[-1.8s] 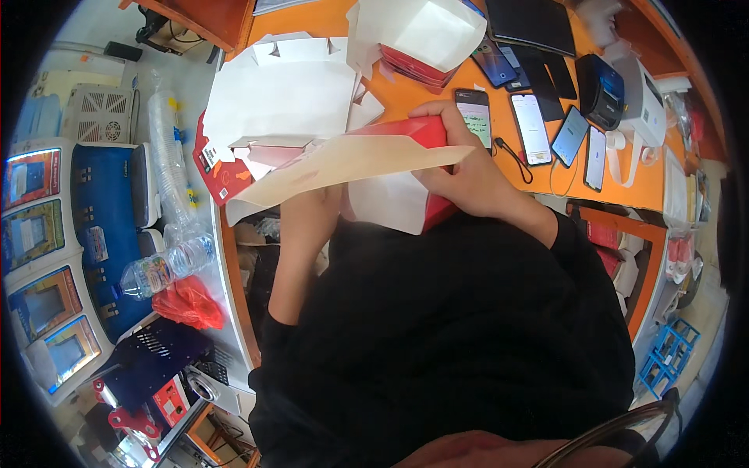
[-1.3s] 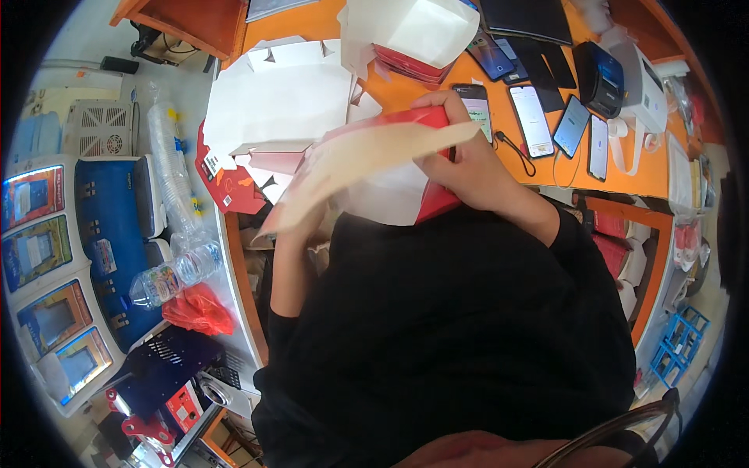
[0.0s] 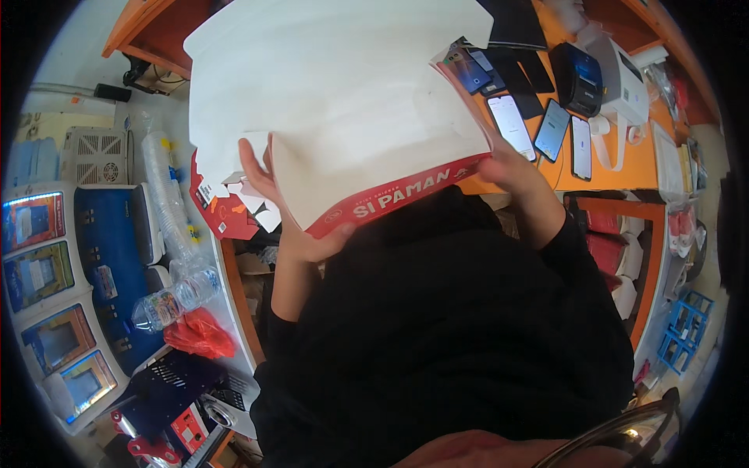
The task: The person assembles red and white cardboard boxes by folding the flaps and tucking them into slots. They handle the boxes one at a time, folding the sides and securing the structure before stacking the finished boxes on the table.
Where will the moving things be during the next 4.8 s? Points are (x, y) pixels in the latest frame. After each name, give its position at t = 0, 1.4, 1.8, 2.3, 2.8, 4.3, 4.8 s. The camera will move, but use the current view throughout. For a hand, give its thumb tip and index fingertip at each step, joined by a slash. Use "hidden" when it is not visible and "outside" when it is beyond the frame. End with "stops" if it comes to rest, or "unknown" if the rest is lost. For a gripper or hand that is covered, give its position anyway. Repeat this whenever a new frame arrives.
red and white cardboard box: (369, 146) (377, 54) (384, 50) (399, 41) (460, 42) (400, 37) (401, 50)
left hand: (354, 202)/(234, 147) (393, 120)/(276, 80) (407, 118)/(309, 63) (429, 123)/(345, 58) (423, 112)/(400, 67) (392, 109)/(396, 104) (403, 112)/(392, 107)
right hand: (486, 164)/(445, 67) (462, 159)/(472, 136) (454, 166)/(468, 137) (440, 154)/(449, 124) (436, 97)/(433, 86) (372, 87)/(389, 93) (413, 15)/(425, 9)

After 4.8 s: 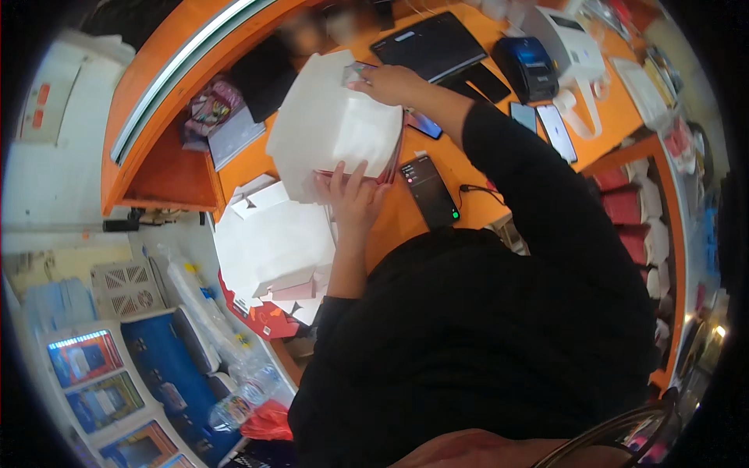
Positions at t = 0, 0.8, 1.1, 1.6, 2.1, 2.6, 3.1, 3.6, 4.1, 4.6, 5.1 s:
red and white cardboard box: (275, 243) (275, 243) (275, 243) (268, 247) (265, 253) (246, 304) (251, 318) (273, 342) (231, 367) (241, 356) (292, 322)
left hand: (383, 185)/(372, 186) (340, 239)/(331, 237) (312, 295)/(307, 294) (334, 299)/(319, 294) (316, 283)/(306, 278) (282, 309)/(286, 307) (286, 306)/(296, 300) (341, 340)/(347, 329) (235, 361)/(238, 309) (285, 306)/(289, 279) (336, 324)/(332, 304)
right hand: (354, 88)/(363, 75) (347, 139)/(346, 136) (309, 275)/(302, 264) (308, 278)/(308, 270) (295, 253)/(294, 253) (294, 267)/(292, 266) (300, 299)/(298, 303) (246, 249)/(237, 233) (281, 348)/(252, 337) (296, 313)/(253, 290) (301, 260)/(271, 245)

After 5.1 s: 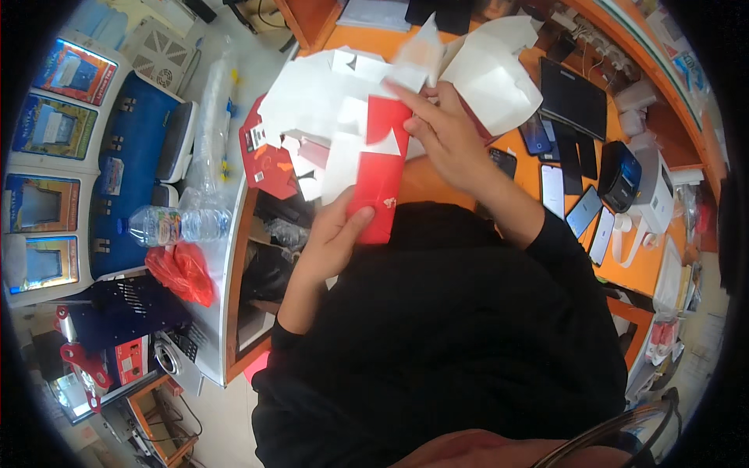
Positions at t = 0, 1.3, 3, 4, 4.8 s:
red and white cardboard box: (374, 152) (394, 184) (404, 192) (413, 185) (431, 178)
left hand: (367, 207)/(373, 189) (395, 219)/(407, 211) (332, 178)/(329, 178) (358, 180)/(353, 185) (335, 145)/(330, 131)
right hand: (408, 121)/(393, 87) (419, 198)/(415, 197) (451, 168)/(459, 124) (451, 169)/(467, 140) (477, 163)/(492, 121)

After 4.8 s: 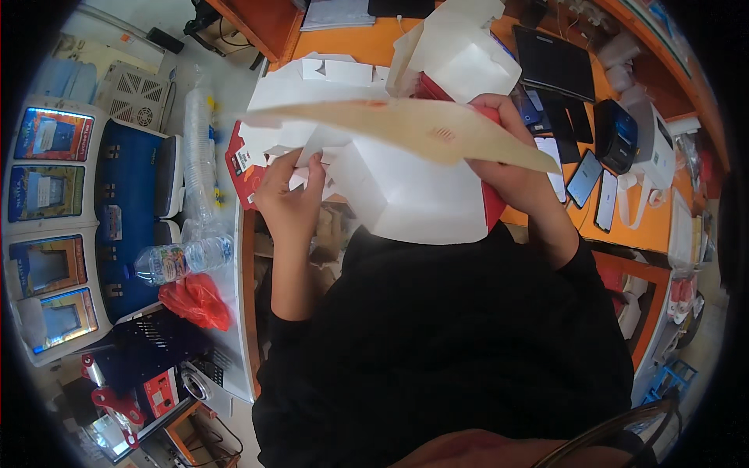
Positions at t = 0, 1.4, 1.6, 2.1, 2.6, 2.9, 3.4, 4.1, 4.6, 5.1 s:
red and white cardboard box: (415, 175) (412, 177) (375, 139) (410, 71) (369, 117) (426, 152) (440, 151) (535, 72) (468, 32) (468, 51)
left hand: (313, 159)/(305, 146) (348, 191)/(355, 155) (325, 171)/(325, 137) (429, 196)/(327, 108) (398, 226)/(273, 127) (407, 251)/(320, 140) (398, 232)/(314, 139) (491, 154)/(454, 81) (456, 121)/(457, 107) (452, 119)/(453, 113)
right hand: (459, 153)/(469, 106) (465, 124)/(460, 106) (486, 122)/(496, 63) (400, 178)/(390, 155) (502, 165)/(493, 40) (496, 225)/(485, 98) (521, 217)/(518, 94) (507, 124)/(503, 112) (443, 85)/(445, 84) (452, 95)/(455, 96)

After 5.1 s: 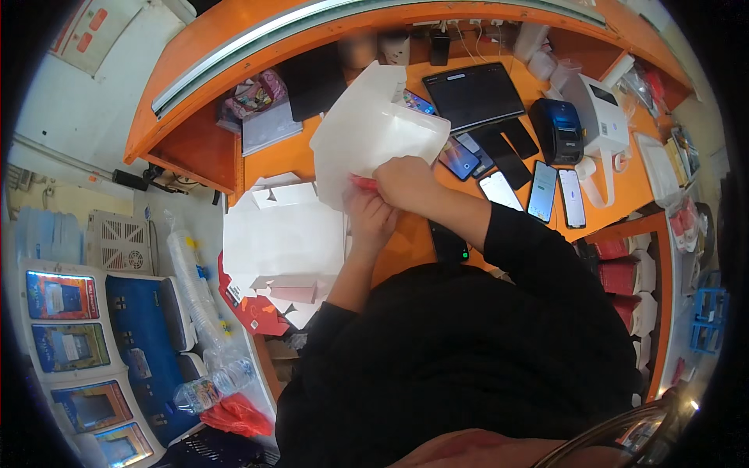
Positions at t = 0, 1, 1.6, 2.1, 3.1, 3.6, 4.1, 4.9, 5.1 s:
stack of nested red and white boxes: (386, 193) (386, 193) (389, 164) (370, 169) (378, 216) (387, 226) (392, 208) (379, 196) (378, 194)
left hand: (395, 206)/(393, 203) (352, 171)/(359, 180) (385, 205)/(339, 157) (403, 204)/(357, 184) (411, 254)/(354, 211) (416, 255)/(362, 214) (424, 248)/(374, 204) (415, 234)/(374, 207) (416, 232)/(373, 208)
right hand: (387, 186)/(390, 184) (404, 110)/(419, 125) (428, 112)/(435, 117) (378, 192)/(386, 181) (417, 159)/(425, 148) (385, 204)/(391, 193) (394, 219)/(404, 213) (389, 207)/(383, 190) (388, 207)/(383, 192)

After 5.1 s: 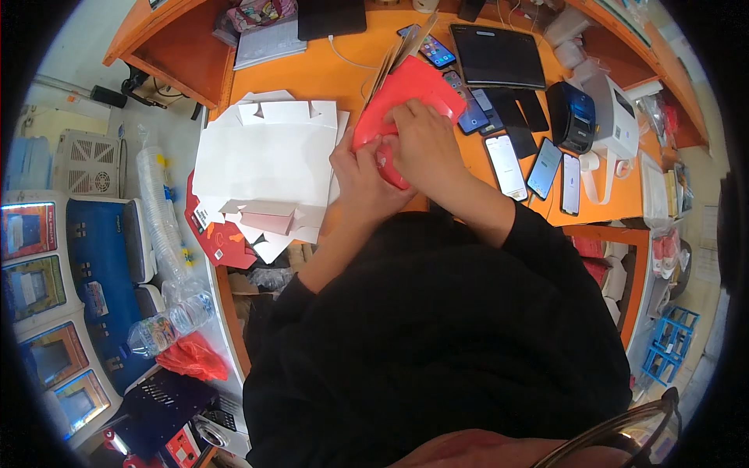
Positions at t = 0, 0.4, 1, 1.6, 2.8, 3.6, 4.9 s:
stack of nested red and white boxes: (407, 111) (407, 107) (392, 123) (414, 156) (406, 129) (386, 133) (395, 125)
left hand: (418, 173)/(380, 136) (418, 169)/(373, 125) (387, 183)/(354, 131) (400, 212)/(383, 164) (417, 190)/(376, 128) (401, 183)/(352, 138) (380, 166)/(368, 127)
right hand: (395, 139)/(393, 122) (394, 138)/(395, 129) (417, 96)/(419, 90) (395, 120)/(401, 127) (408, 173)/(410, 163) (397, 129)/(401, 122) (430, 156)/(450, 78)

